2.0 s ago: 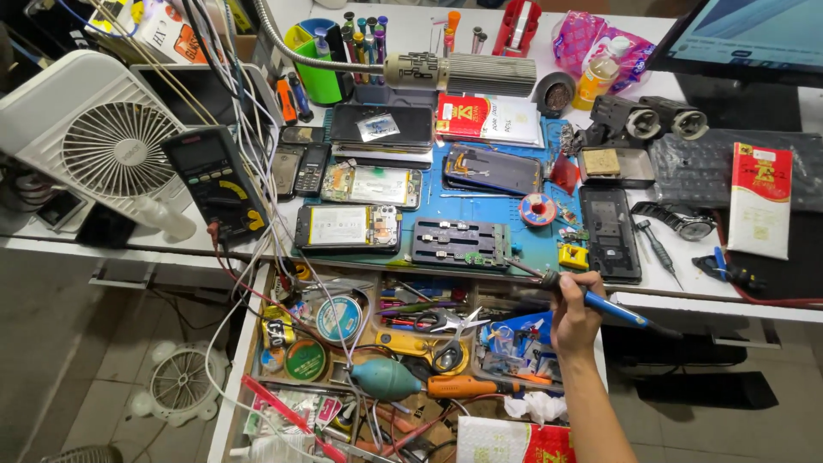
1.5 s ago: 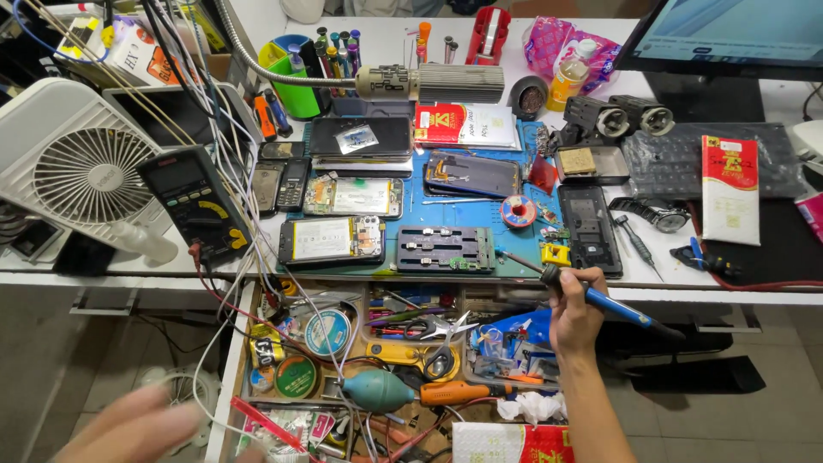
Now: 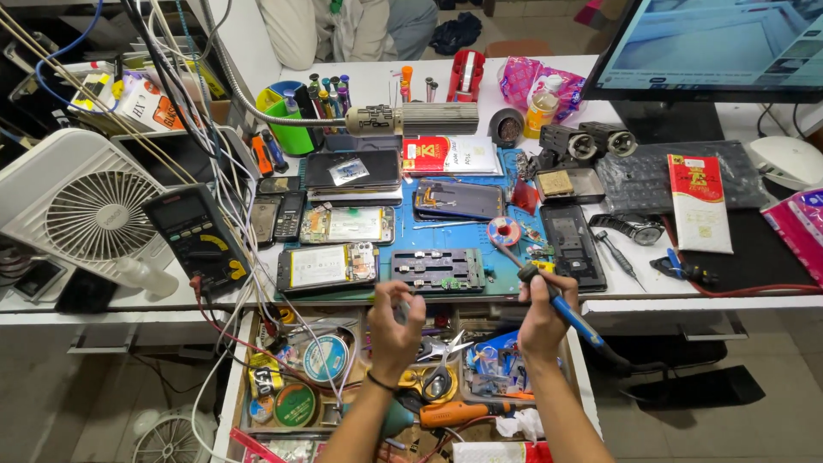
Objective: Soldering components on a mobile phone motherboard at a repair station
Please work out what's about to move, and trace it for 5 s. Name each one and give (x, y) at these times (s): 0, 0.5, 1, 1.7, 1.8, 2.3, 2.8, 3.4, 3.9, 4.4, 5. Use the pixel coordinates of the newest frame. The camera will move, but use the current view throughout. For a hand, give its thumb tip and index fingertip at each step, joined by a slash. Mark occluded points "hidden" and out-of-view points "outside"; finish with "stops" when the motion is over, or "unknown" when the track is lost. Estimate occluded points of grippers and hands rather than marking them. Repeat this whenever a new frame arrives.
blue-handled soldering iron: (561, 305) (568, 314) (573, 312) (569, 313) (569, 311) (576, 314) (570, 314) (567, 314) (563, 314) stops
small desoldering wick spool: (400, 310) (425, 315) (413, 310) (411, 309) (411, 309) (415, 313) (425, 314) hidden hidden hidden hidden
left hand: (418, 296)/(410, 289) (420, 295)/(430, 306) (426, 293)/(431, 299) (423, 294)/(427, 294) (423, 294)/(429, 293) (430, 295)/(436, 297) (443, 299)/(446, 301) (439, 295)/(442, 297) (440, 294)/(443, 298) (455, 300)/(458, 303) (455, 300)/(456, 302)
right hand: (539, 275)/(541, 273) (545, 290)/(545, 294) (548, 289)/(548, 292) (544, 290)/(548, 291) (545, 290)/(547, 290) (549, 289)/(550, 290) (542, 292)/(545, 297) (539, 291)/(543, 298) (535, 294)/(540, 301) (537, 295)/(540, 303) (528, 295)/(530, 304)

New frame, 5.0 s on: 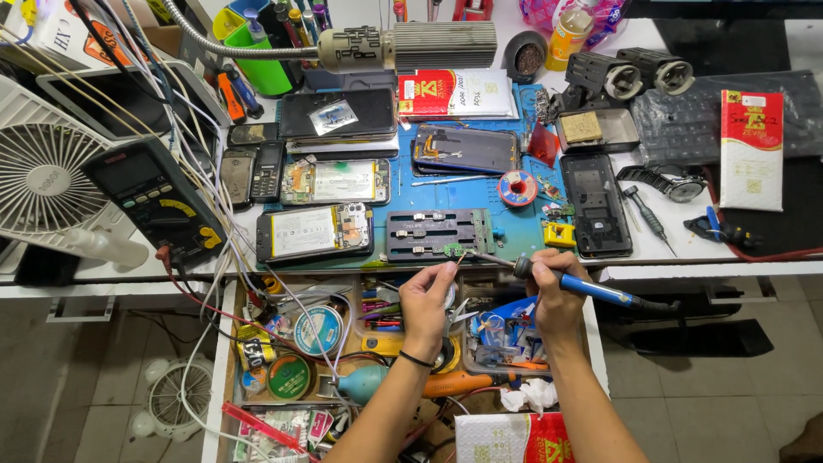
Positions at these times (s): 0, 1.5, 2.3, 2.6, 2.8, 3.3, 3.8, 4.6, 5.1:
blue-handled soldering iron: (574, 283) (574, 283) (579, 282) (577, 283) (577, 283) (578, 283) (577, 282) (602, 282) (582, 278)
small desoldering wick spool: hidden hidden hidden hidden hidden hidden hidden (429, 295) (469, 348)
left hand: (455, 265)/(457, 266) (456, 265)/(458, 267) (463, 265)/(465, 266) (463, 265)/(465, 265) (463, 265)/(465, 265) (462, 265)/(464, 266) (463, 266)/(465, 267) (463, 293)/(463, 295) (493, 354)/(491, 358)
right hand: (539, 261)/(541, 271) (540, 262)/(540, 270) (546, 262)/(548, 271) (543, 261)/(545, 271) (542, 261)/(544, 272) (541, 261)/(543, 272) (541, 262)/(542, 273) (568, 257)/(570, 271) (553, 263)/(558, 274)

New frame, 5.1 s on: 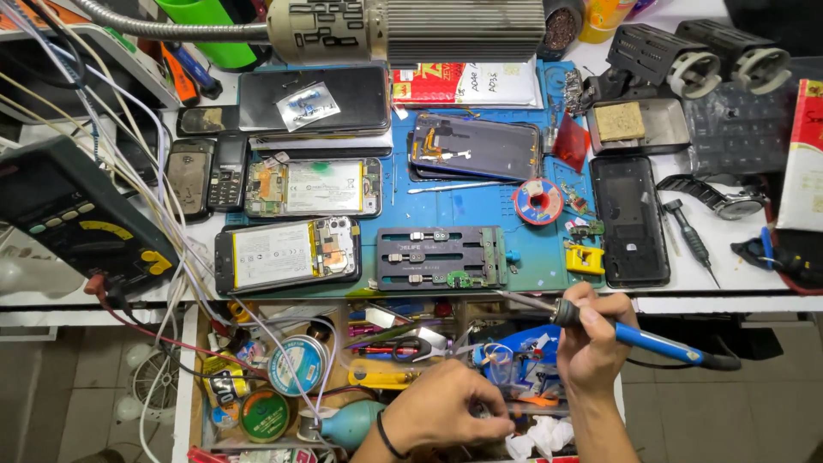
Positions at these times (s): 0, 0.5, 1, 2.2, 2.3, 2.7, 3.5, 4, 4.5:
blue-handled soldering iron: (622, 333) (617, 328) (606, 320) (603, 320) (603, 315) (599, 316) (605, 318) stops
small desoldering wick spool: (481, 410) (476, 400) (391, 355) outside outside outside outside stops
left hand: (509, 422)/(506, 423) (507, 418)/(498, 420) (417, 337)/(417, 335) (444, 447)/(441, 442) (447, 453)/(445, 446) (436, 436)/(441, 434) (430, 403)/(428, 400) (362, 372)/(391, 345) (394, 391)/(381, 407)
right hand: (586, 311)/(591, 322) (582, 307)/(586, 315) (571, 291)/(576, 273) (572, 288)/(569, 271) (572, 288)/(569, 271) (571, 289)/(568, 274) (575, 291)/(570, 275) stops

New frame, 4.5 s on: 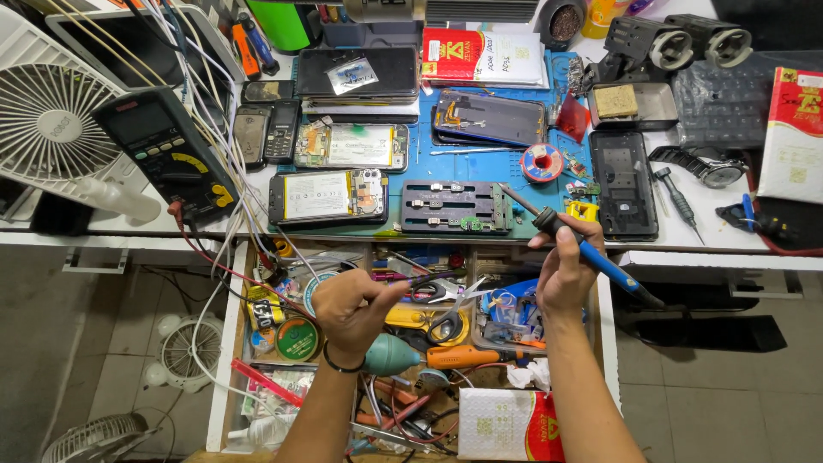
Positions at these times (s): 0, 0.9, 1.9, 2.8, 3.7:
yellow tool with round ring head: (423, 322) (423, 322) (423, 322) (439, 355) (449, 319)
orange-handled rotary tool: (463, 356) (463, 356) (463, 356) (488, 368) (463, 373)
left hand: (406, 283)/(395, 299) (356, 255)/(372, 245) (412, 317)/(416, 312) (418, 338)/(424, 331) (436, 333)/(441, 300)

